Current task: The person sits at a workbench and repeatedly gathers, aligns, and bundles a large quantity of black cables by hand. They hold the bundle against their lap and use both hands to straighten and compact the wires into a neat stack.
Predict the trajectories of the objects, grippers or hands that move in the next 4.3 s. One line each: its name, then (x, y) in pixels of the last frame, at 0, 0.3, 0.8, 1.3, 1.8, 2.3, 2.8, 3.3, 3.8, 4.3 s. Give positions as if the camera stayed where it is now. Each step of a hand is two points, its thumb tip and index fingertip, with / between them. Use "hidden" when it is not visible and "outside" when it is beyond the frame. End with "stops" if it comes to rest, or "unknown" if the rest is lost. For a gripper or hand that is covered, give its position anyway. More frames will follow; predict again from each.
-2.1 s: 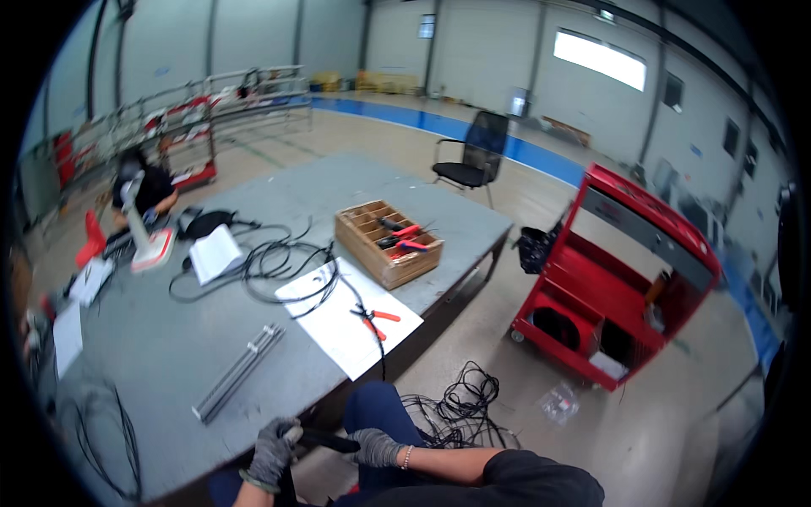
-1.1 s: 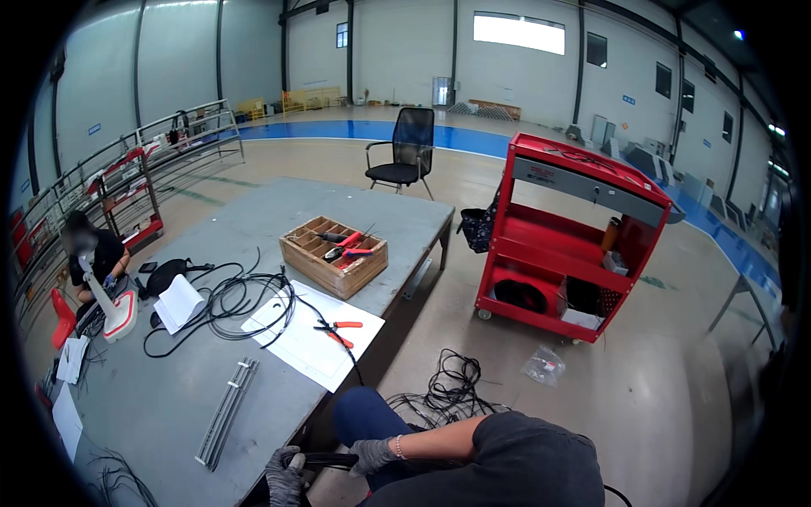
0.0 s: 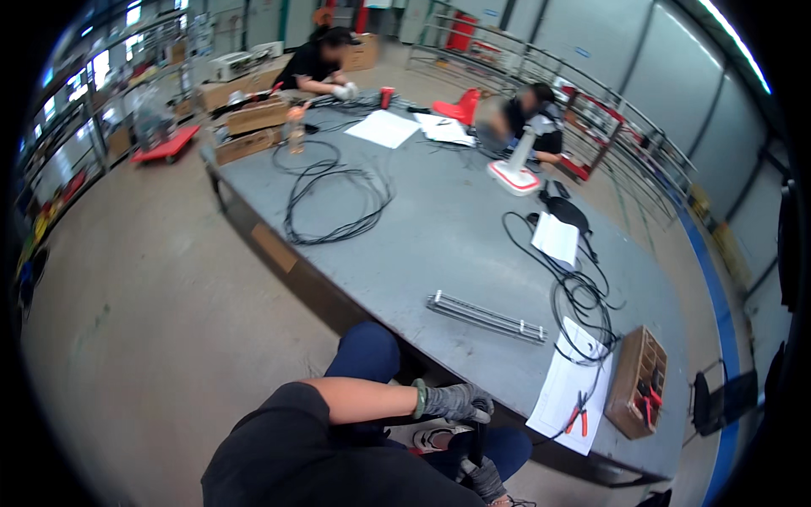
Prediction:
bundle of black cables: (478, 441) (482, 435) (474, 438) (469, 430) (459, 435) (463, 424) (461, 433) (459, 434) (464, 434) (470, 446)
spiral-wrapped black cable: (566, 426) (566, 426) (566, 426) (566, 426) (566, 426) (566, 426) (566, 426) (569, 426) (633, 419) (670, 458)
left hand: (484, 420)/(487, 411) (487, 421)/(492, 411) (484, 419)/(485, 416) (481, 430)/(486, 427) (476, 435)/(479, 421) (462, 437)/(475, 433) (462, 415)/(463, 415) (460, 421)/(463, 419) (469, 417)/(469, 417) (476, 425)/(475, 425)
right hand: (461, 464)/(460, 463) (460, 457)/(459, 457) (453, 461)/(448, 461) (470, 439)/(462, 440) (464, 438)/(458, 441) (456, 444)/(452, 424) (527, 411)/(527, 407) (573, 424)/(576, 429) (664, 374)/(663, 369) (745, 304)/(747, 285)

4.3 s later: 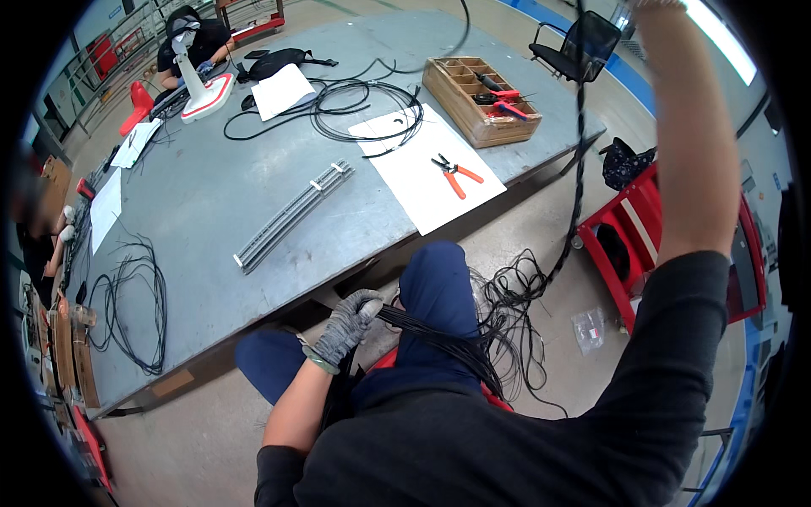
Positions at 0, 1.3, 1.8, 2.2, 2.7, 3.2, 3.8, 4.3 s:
bundle of black cables: (397, 317) (396, 320) (389, 313) (374, 307) (376, 323) (356, 327) stops
spiral-wrapped black cable: (580, 146) (423, 284) (380, 295) (368, 297) (293, 359) (326, 330) (319, 341) (358, 312)
left hand: (375, 302)/(376, 299) (384, 312)/(379, 301) (386, 313)/(379, 300) (382, 323)/(372, 306) (135, 456)/(130, 456) (280, 339)/(270, 322) (274, 388)/(271, 386) (372, 341)/(367, 308)
right hand: outside (604, 213)/(601, 212) (385, 305)/(379, 304) (384, 325)/(374, 309) (383, 315)/(388, 322) (357, 300)/(374, 323) (360, 311)/(373, 330) (360, 320)/(364, 326)

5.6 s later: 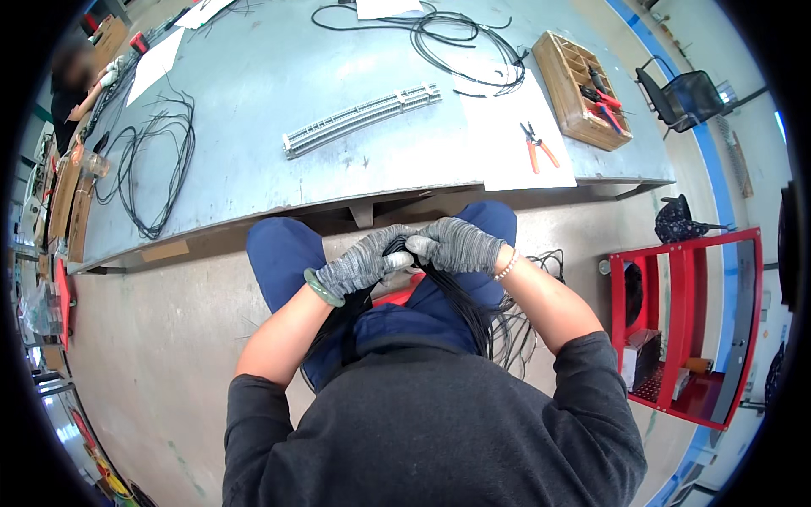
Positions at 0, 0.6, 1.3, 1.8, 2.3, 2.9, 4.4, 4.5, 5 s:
bundle of black cables: (405, 248) (404, 248) (406, 246) (406, 247) (416, 258) (415, 262) (410, 239) (408, 235) (410, 228)
spiral-wrapped black cable: hidden hidden (499, 223) (498, 228) (417, 240) (496, 259) (499, 265) (498, 271) (563, 276)
left hand: (412, 259)/(420, 236) (413, 263)/(415, 237) (417, 260)/(419, 233) (416, 263)/(414, 227) (418, 275)/(423, 220) (412, 277)/(421, 247) (408, 249)/(410, 231) (415, 244)/(407, 242) (413, 230)/(403, 240)
right hand: (412, 246)/(411, 247) (415, 257)/(413, 247) (425, 256)/(419, 247) (421, 241)/(418, 228) (417, 230)/(405, 224) (421, 254)/(415, 273) (426, 256)/(425, 240) (425, 250)/(426, 234) (663, 330)/(663, 255)

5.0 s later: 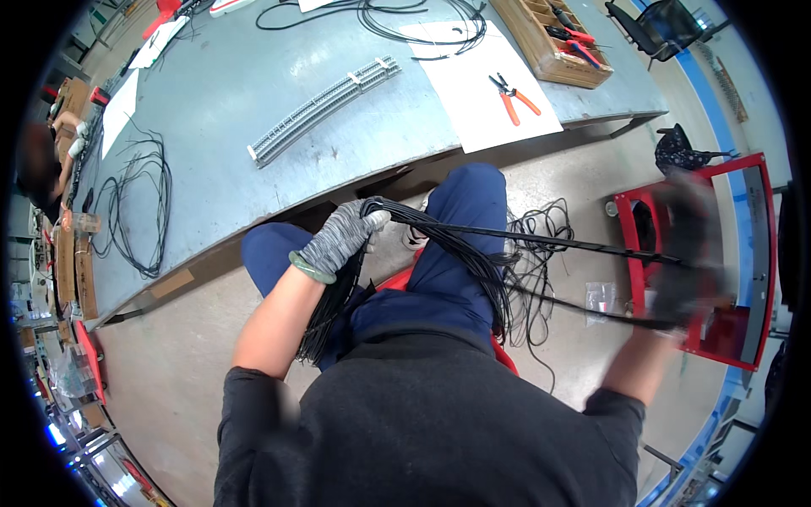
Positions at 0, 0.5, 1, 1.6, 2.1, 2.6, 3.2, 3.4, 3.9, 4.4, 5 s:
bundle of black cables: (393, 209) (395, 201) (404, 211) (412, 213) (409, 207) (404, 208) (413, 210) (412, 208) (413, 206) (404, 205) (406, 209)
spiral-wrapped black cable: (558, 241) (567, 273) (525, 288) (601, 338) (559, 144) (538, 180) (553, 183) (555, 186) (548, 189) (526, 182) (528, 176)
left hand: (396, 211)/(389, 222) (381, 198)/(378, 206) (383, 204)/(379, 212) (381, 203)/(373, 215) (395, 206)/(392, 213) (402, 210)/(399, 218) (402, 215)/(405, 212) (404, 211)/(405, 210) (412, 218)/(418, 209) (413, 212)/(412, 222) (406, 221)/(405, 209)
right hand: (678, 299)/(670, 206) (707, 326)/(708, 321) (519, 323)/(528, 325) (639, 334)/(638, 337) (698, 173)/(705, 161) (427, 231)/(430, 212) (399, 220)/(393, 232) (402, 219)/(396, 224) (407, 215)/(409, 222) (419, 222)/(426, 220) (418, 198)/(423, 193)

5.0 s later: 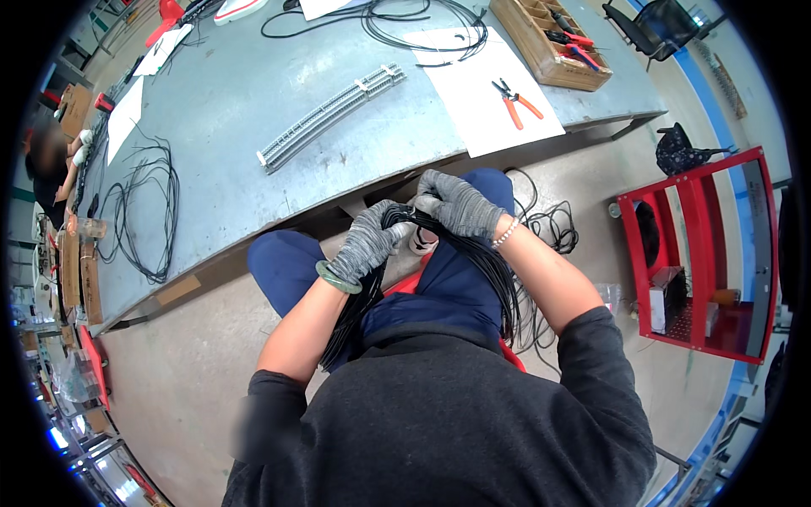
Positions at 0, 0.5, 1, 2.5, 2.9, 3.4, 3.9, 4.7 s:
bundle of black cables: (408, 214) (411, 225) (409, 221) (402, 223) (400, 223) (399, 225) (407, 235) (407, 234)
spiral-wrapped black cable: (525, 175) (533, 174) (530, 172) (532, 176) (526, 176) (399, 272) (390, 278) (389, 287)
left hand: (408, 226)/(407, 214) (413, 232)/(412, 206) (412, 233)/(410, 221) (407, 248)/(415, 227) (409, 249)/(417, 224) (410, 248)/(409, 229) (383, 246)/(413, 240) (395, 245)/(409, 239)
right hand: (419, 203)/(424, 197) (410, 216)/(407, 218) (424, 231)/(419, 207) (422, 234)/(412, 209) (421, 235)/(411, 208) (420, 236)/(410, 207) (427, 250)/(415, 220) (425, 249)/(414, 223)

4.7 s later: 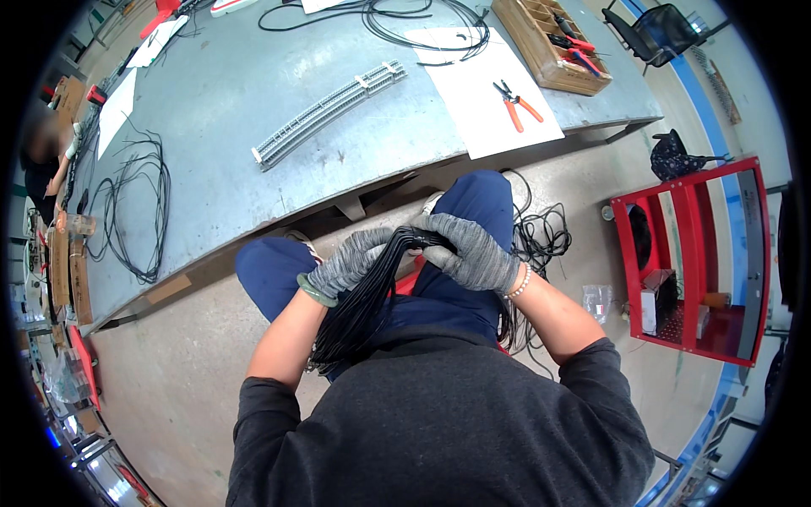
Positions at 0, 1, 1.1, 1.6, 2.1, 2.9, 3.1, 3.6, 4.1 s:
bundle of black cables: (411, 237) (403, 234) (402, 229) (389, 220) (407, 213) (400, 219) (403, 221) (403, 233) (404, 236)
spiral-wrapped black cable: (392, 292) (358, 257) (352, 256) (334, 270) (267, 258) (320, 266) (316, 254) (305, 299) (389, 229)
left hand: (398, 248)/(411, 242) (389, 216)/(383, 234) (386, 203)/(373, 230) (369, 214)/(353, 244) unknown
right hand: (429, 253)/(418, 226) (417, 248)/(412, 220) (414, 243)/(412, 213) (401, 233)/(390, 206) (419, 221)/(410, 201) (411, 229)/(405, 208) (415, 228)/(406, 208) (412, 244)/(397, 213) (417, 242)/(398, 215)

